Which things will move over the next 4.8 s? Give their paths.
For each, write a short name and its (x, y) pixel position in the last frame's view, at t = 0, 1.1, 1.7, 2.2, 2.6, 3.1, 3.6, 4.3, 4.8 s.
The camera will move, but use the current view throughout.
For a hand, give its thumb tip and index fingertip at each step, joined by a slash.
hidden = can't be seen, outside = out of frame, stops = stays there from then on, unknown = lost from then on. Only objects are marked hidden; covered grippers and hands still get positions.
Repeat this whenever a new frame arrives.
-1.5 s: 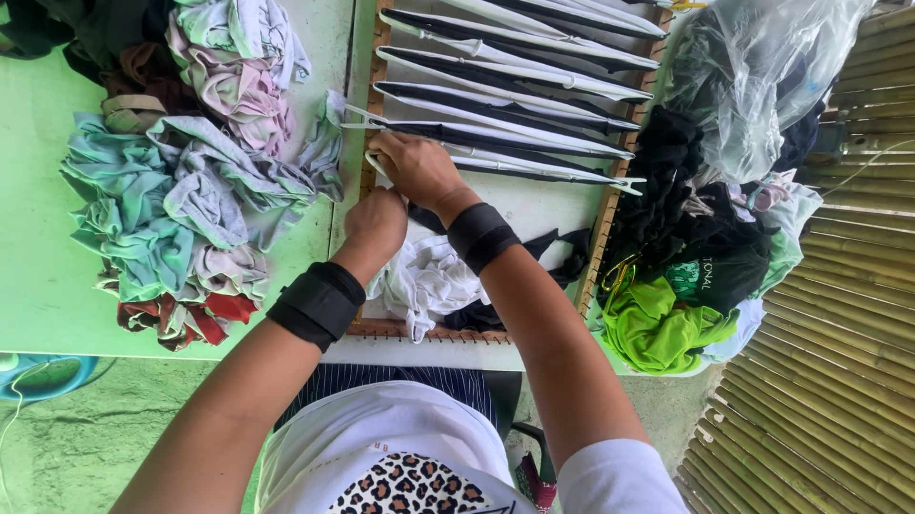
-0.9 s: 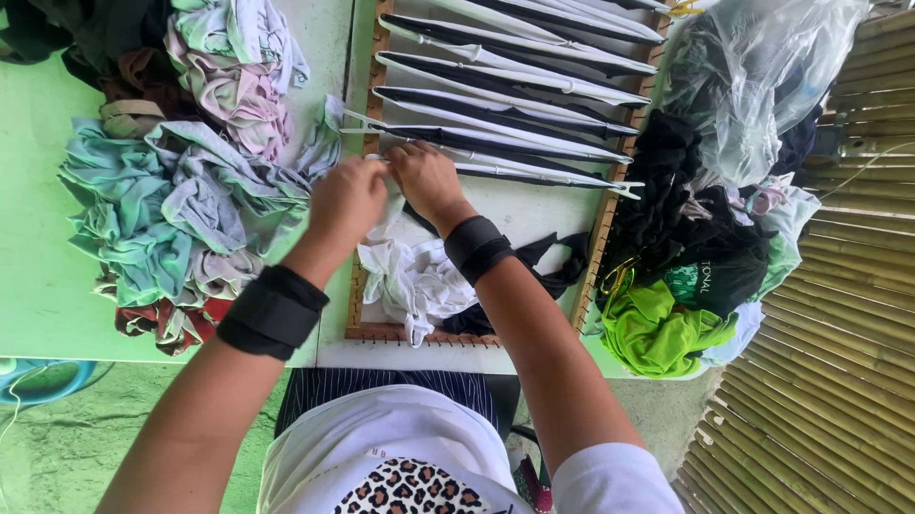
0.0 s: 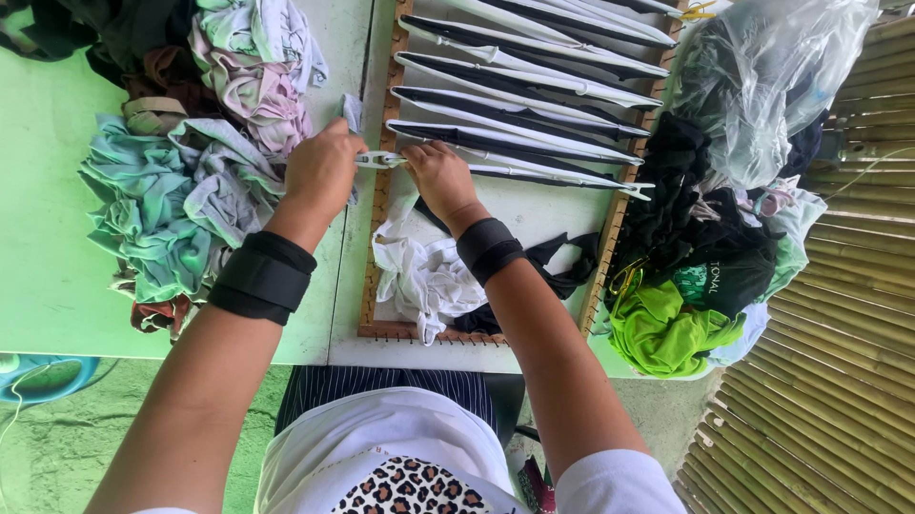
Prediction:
white fabric strip: (425, 274) (415, 277) (445, 259) (457, 263) (432, 251) (481, 260) (482, 255) (430, 227) (438, 222)
black fabric strip: (558, 268) (529, 270) (520, 293) (537, 241) (540, 267) (511, 294) (508, 287) (507, 293) (503, 296)
left hand: (349, 163)/(363, 154) (379, 229)/(377, 225) (520, 285)/(518, 229) (589, 317)/(573, 280) (529, 299)/(524, 247) (516, 216)/(525, 194) (531, 226)/(523, 221) (531, 211)/(527, 211) (542, 209)/(539, 204)
right hand: (404, 165)/(406, 154) (415, 199)/(417, 192) (549, 238)/(551, 206) (595, 240)/(598, 228) (599, 223)/(603, 221) (601, 230)/(607, 227) (573, 235)/(582, 231) (596, 237)/(604, 228) (571, 228)/(566, 231)

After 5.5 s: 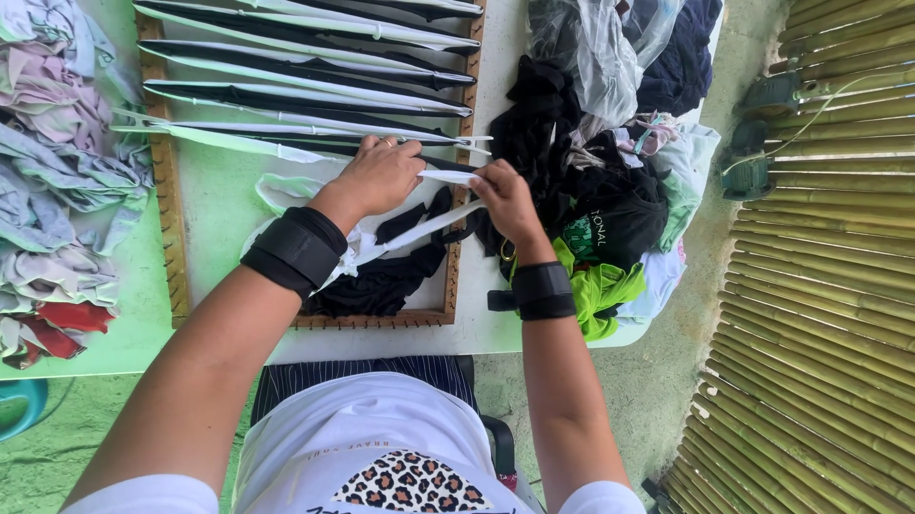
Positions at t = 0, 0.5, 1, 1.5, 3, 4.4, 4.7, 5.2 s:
white fabric strip: (350, 236) (314, 212) (304, 228) (307, 226) (304, 227) (313, 227) (305, 219) (312, 202)
black fabric strip: (383, 274) (399, 283) (408, 283) (404, 286) (410, 282) (421, 270) (403, 272) (389, 249)
left hand: (419, 180)/(416, 181) (443, 184)/(446, 173) (468, 175)/(469, 166) (470, 180)/(472, 177) (459, 174)/(460, 178) (454, 197)/(445, 192) (429, 194)/(419, 174) (308, 201)/(303, 203)
right hand: (469, 180)/(467, 185) (486, 174)/(486, 179) (485, 177)/(491, 185) (487, 179)/(500, 181) (494, 182)/(499, 151) (492, 228)/(485, 218) (461, 231)/(462, 229) (289, 273)/(299, 231)

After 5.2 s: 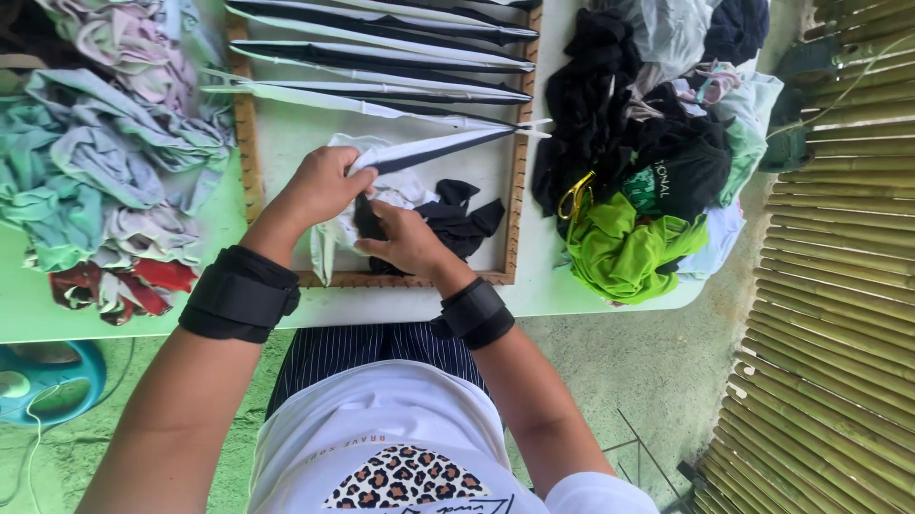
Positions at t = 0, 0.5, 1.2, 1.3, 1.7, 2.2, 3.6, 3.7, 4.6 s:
white fabric strip: (379, 178) (359, 209) (403, 199) (412, 200) (432, 190) (414, 198) (436, 191) (436, 195) (427, 185)
black fabric strip: (450, 224) (426, 236) (422, 240) (414, 244) (469, 234) (429, 249) (450, 237) (453, 239) (464, 233)
left hand: (376, 177)/(368, 180) (336, 190)/(323, 184) (346, 155)/(339, 157) (350, 166)/(347, 166) (361, 181)/(365, 160) (384, 264)/(382, 279) (230, 146)/(238, 142) (246, 155)/(247, 155) (284, 158)/(285, 154)
right hand: (356, 248)/(362, 209) (492, 157)/(497, 167) (472, 204)/(459, 178) (457, 221)/(453, 170) (346, 218)/(365, 206) (441, 135)/(433, 133) (305, 200)/(310, 181) (293, 196)/(303, 186) (252, 209)/(271, 219)

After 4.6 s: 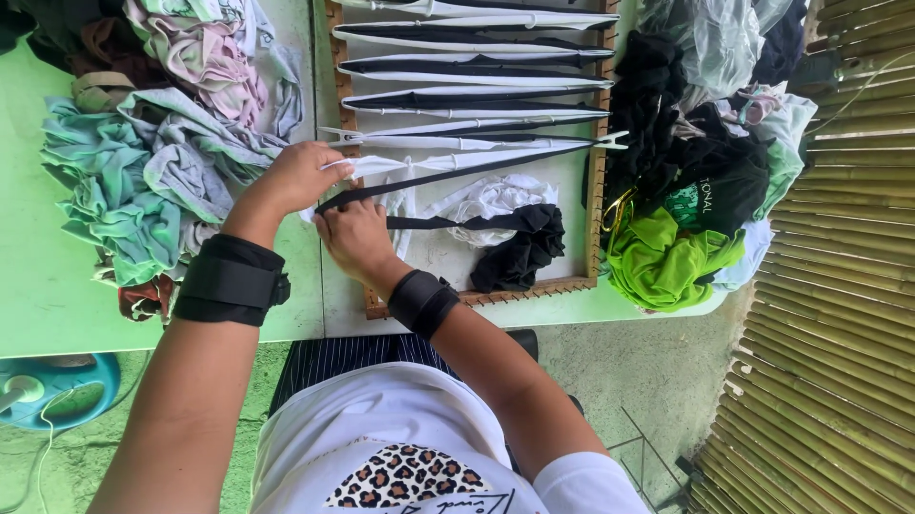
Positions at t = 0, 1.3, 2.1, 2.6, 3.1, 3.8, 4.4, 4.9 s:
white fabric strip: (486, 200) (489, 199) (497, 203) (503, 203) (506, 202) (511, 203) stops
white clothespin: (342, 137) (342, 137) (342, 137) (342, 137) (342, 137) (342, 137) (342, 137) (325, 147)
left hand: (349, 170)/(347, 165) (361, 189)/(356, 174) (345, 163)/(343, 163) (348, 163)/(346, 164) (355, 174)/(351, 178) (394, 223)/(392, 226) (399, 222)/(389, 225) (340, 147)/(347, 138)
right hand: (315, 220)/(330, 229) (321, 227)/(330, 206) (367, 177)/(369, 167) (373, 168)/(373, 162) (364, 181)/(361, 168) (371, 178)/(367, 172) (381, 185)/(389, 179) (384, 181)/(382, 168)

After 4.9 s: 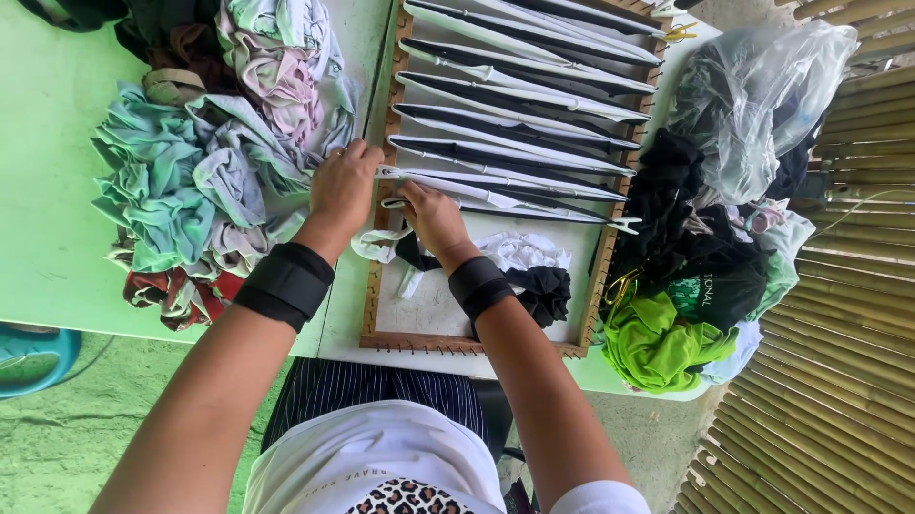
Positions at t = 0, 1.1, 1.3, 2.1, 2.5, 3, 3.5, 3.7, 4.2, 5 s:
white fabric strip: (518, 251) (460, 242) (492, 243) (491, 234) (516, 235) (502, 245) (512, 252) (512, 252) (512, 252) (492, 247)
black fabric strip: (540, 293) (548, 296) (548, 296) (548, 296) (560, 292) (538, 300) (595, 290) (612, 235) (512, 286) (527, 296)
white clothespin: (383, 171) (392, 150) stops
wooden peg loom frame: (509, 183) (509, 183) (503, 173) (485, 136) (495, 145) stops
left hand: (368, 168)/(376, 162) (360, 214)/(345, 198) (372, 261)/(353, 233) (335, 205)/(322, 177) (350, 183)/(338, 168) (431, 221)/(412, 178) (562, 299)/(568, 255) (568, 291)/(576, 268) (545, 304)/(544, 308) (500, 245)/(510, 251)
right hand: (402, 207)/(403, 194) (457, 210)/(463, 195) (559, 246)/(573, 229) (557, 271)/(581, 251) (454, 261)/(468, 221) (545, 211)/(554, 217) (603, 226)/(603, 234) (612, 231)/(619, 224) (535, 253)/(529, 249) (539, 243)/(522, 241)

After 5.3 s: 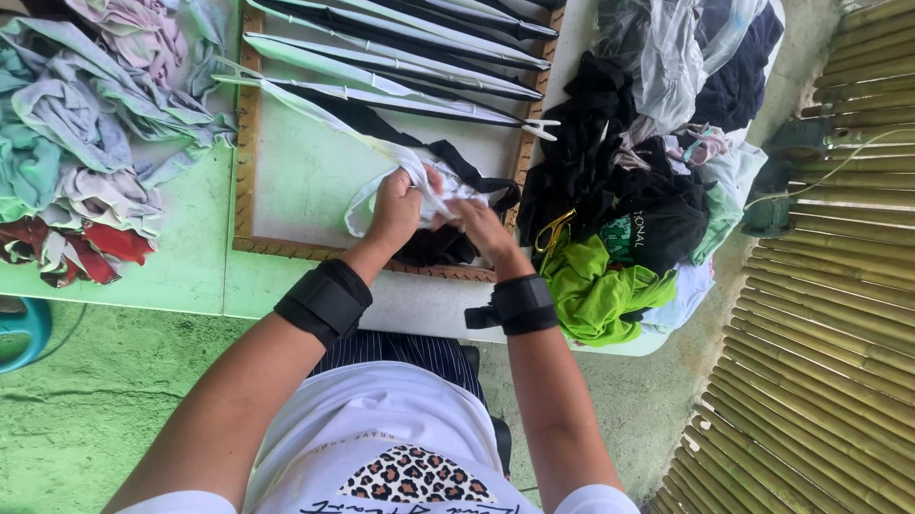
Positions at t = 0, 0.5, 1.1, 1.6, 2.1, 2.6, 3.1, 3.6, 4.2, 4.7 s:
white fabric strip: (415, 193) (447, 198) (399, 191) (385, 200) (461, 200) (403, 198) (401, 202) (402, 195) stops
black fabric strip: (440, 246) (440, 246) (440, 246) (440, 246) (440, 246) (440, 246) (466, 184) (539, 196) (463, 245) (462, 246)
left hand: (417, 190)/(433, 188) (454, 143)/(459, 135) (475, 202)/(479, 197) (464, 202)/(476, 172) (454, 177)/(458, 176) (490, 217)/(493, 197) (482, 232)/(477, 233) (502, 183)/(495, 182) stops
right hand: (455, 198)/(440, 208) (530, 199)/(518, 182) (502, 209)/(496, 179) (510, 204)/(508, 201) (510, 212)/(515, 198) (509, 207)/(511, 208) (484, 198)/(488, 184) (567, 190)/(561, 198) (520, 171)/(520, 170) (535, 165)/(531, 178)

